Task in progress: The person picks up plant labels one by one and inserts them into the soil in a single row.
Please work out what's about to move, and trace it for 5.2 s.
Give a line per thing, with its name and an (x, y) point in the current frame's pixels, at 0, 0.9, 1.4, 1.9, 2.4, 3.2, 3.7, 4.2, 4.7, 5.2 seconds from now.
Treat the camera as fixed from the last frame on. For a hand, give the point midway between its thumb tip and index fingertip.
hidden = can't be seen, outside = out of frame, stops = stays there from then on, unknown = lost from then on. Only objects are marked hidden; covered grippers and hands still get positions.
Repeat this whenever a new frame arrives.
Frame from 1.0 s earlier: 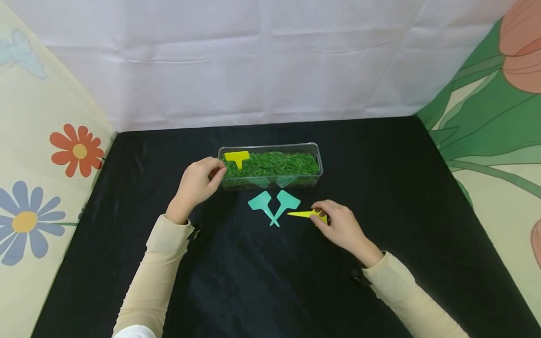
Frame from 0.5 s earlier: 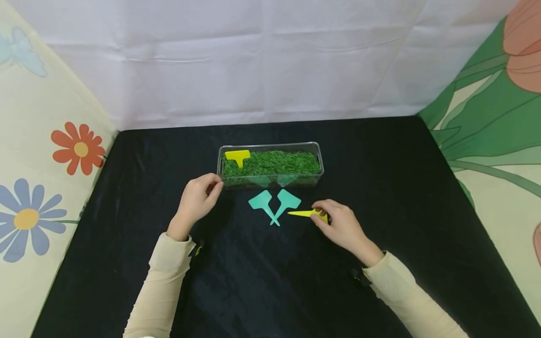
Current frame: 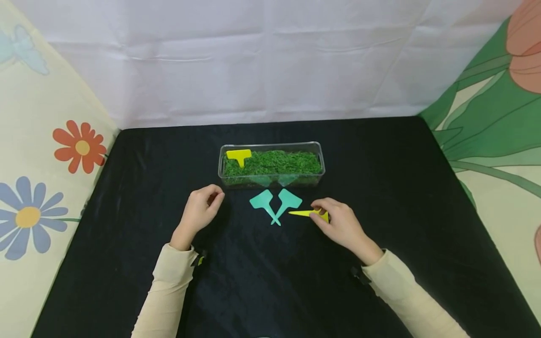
left hand: (234, 195) (258, 204) (261, 204) (265, 203) (262, 203) (261, 199) (261, 199) (263, 198) stops
right hand: (322, 212) (312, 208) (301, 207) (300, 208) unknown

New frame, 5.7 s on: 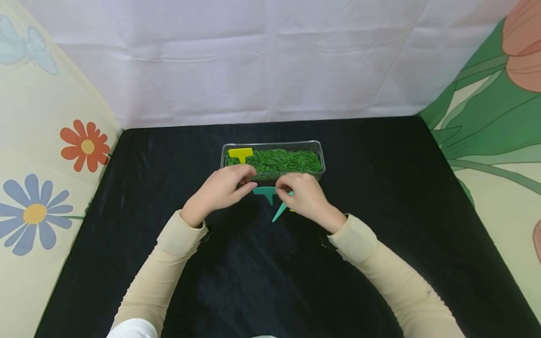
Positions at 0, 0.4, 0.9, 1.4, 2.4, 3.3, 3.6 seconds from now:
teal T-shaped plant label: (267, 192) (268, 193) (268, 194) (269, 195) (268, 184) (267, 151) (264, 149)
left hand: (268, 182) (277, 183) (280, 195) (279, 191) (279, 178) (275, 146) (274, 144)
right hand: (288, 189) (289, 190) (287, 192) (288, 192) (308, 203) (327, 211) (328, 211)

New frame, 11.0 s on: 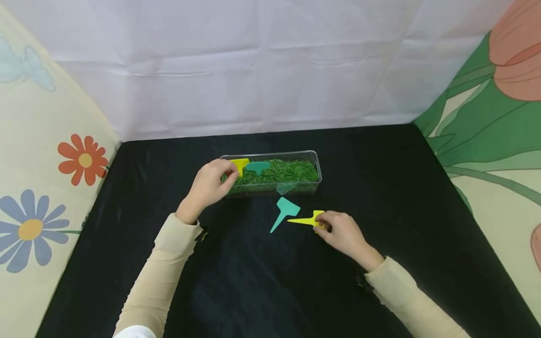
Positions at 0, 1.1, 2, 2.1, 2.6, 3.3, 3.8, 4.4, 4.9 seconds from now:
left hand: (248, 175) (233, 197) (270, 219) (274, 221) (284, 227) stops
right hand: (326, 227) (323, 217) (315, 210) (315, 210) (316, 210) (315, 211) (316, 212) (318, 212) (320, 212)

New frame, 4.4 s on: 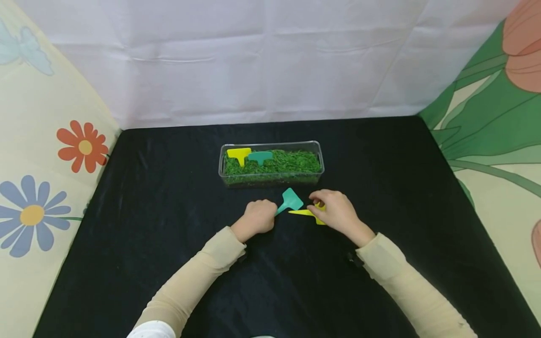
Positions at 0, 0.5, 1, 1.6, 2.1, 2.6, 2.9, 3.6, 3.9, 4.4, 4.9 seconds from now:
teal T-shaped plant label: (289, 201) (291, 201) (292, 194) (293, 190) (295, 190) stops
left hand: (282, 218) (284, 216) (285, 211) (285, 204) (286, 203) (288, 202) (288, 202) (287, 202) (281, 201) (281, 196) (298, 190)
right hand: (319, 204) (322, 204) (326, 199) (328, 190) (322, 185) (317, 186) (317, 187) stops

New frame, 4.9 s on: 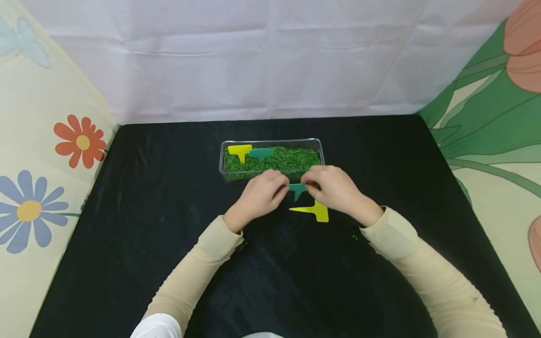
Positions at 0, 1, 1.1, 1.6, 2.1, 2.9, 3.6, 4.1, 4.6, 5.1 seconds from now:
teal T-shaped plant label: (298, 190) (299, 191) (298, 190) (298, 182) (297, 162) (287, 153) stops
left hand: (300, 188) (300, 188) (298, 189) (281, 192) (270, 197) (264, 199) stops
right hand: (315, 186) (309, 187) (309, 187) (309, 179) (308, 159) (297, 148) (297, 147) (296, 147) (296, 148) (295, 151)

